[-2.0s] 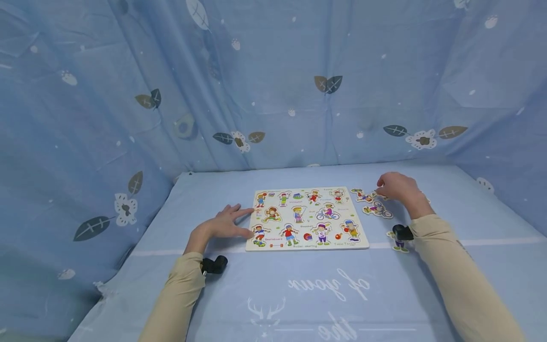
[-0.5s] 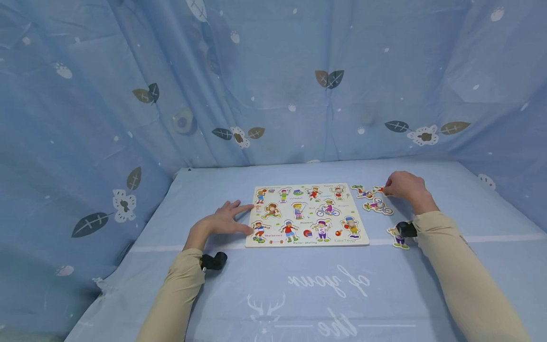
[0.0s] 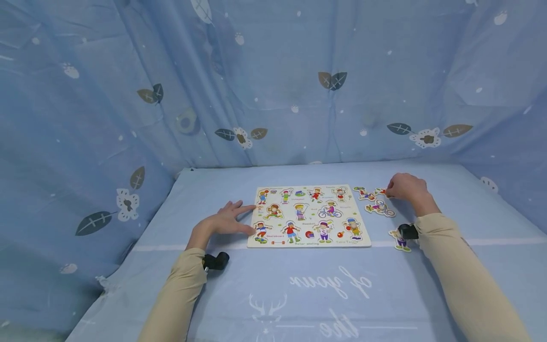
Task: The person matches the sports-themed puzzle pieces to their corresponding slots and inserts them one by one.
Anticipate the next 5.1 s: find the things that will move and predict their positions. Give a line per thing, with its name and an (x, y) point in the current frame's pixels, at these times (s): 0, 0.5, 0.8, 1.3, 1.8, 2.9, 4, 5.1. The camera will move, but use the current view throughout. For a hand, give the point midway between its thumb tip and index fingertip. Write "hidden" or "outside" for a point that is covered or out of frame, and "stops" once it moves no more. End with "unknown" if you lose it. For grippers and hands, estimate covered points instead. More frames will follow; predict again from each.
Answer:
puzzle piece of a child in red sportswear: (382, 193) (383, 193) (383, 192) (382, 187) (380, 185) (362, 180) (341, 182) (324, 188)
right hand: (388, 195) (389, 195) (389, 193) (388, 187) (383, 185) (362, 179) (341, 180) (321, 184)

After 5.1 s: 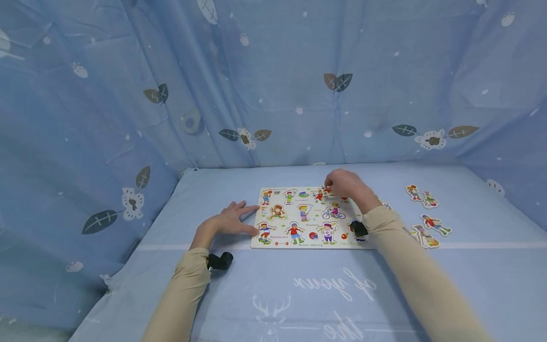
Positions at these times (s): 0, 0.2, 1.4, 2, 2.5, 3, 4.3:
right hand: (325, 186) (322, 188) (316, 192) (317, 193) (317, 192) (326, 192) (357, 187)

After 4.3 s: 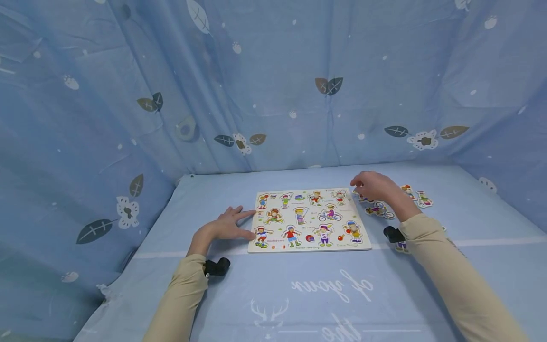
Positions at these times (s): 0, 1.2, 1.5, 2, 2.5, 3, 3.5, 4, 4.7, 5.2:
skateboarding child puzzle piece: (362, 198) (362, 198) (363, 197) (363, 197) (363, 196) (359, 196) (350, 198) (344, 201) (339, 202) (335, 204)
right hand: (352, 189) (361, 196) (362, 195) (363, 196) (360, 196) (357, 195) (347, 198) (340, 202) (336, 203) (333, 206)

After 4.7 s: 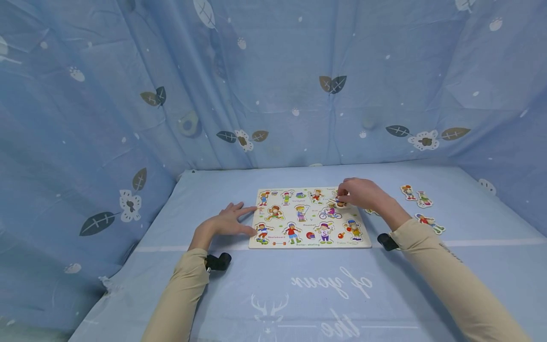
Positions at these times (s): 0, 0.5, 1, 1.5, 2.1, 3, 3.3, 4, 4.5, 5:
skateboarding child puzzle piece: (340, 199) (337, 201) (331, 206) (326, 209) (306, 214) (278, 221) (269, 227) (264, 233) stops
right hand: (337, 201) (334, 204) (333, 206) (325, 209) (307, 215) (274, 223) (267, 227) (262, 231) (259, 232) (257, 233)

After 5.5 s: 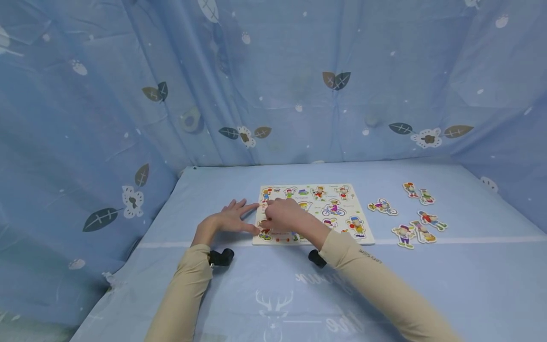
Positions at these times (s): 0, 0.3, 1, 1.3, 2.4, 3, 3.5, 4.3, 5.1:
right hand: (264, 228) (270, 221) (319, 192) (349, 179) (388, 190) (381, 203) (380, 207) (380, 210) (379, 204)

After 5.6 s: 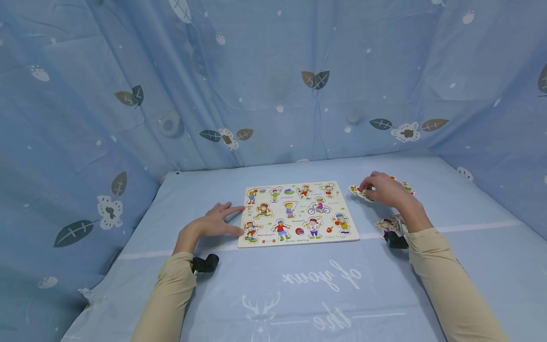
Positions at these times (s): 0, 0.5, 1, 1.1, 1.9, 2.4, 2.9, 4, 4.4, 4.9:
child on a bicycle puzzle piece: (362, 192) (361, 192) (356, 194) (355, 194) (349, 195) (339, 196) (329, 200) (320, 206) stops
right hand: (360, 194) (359, 194) (353, 195) (351, 196) (344, 197) (336, 198) (326, 202) (315, 208) stops

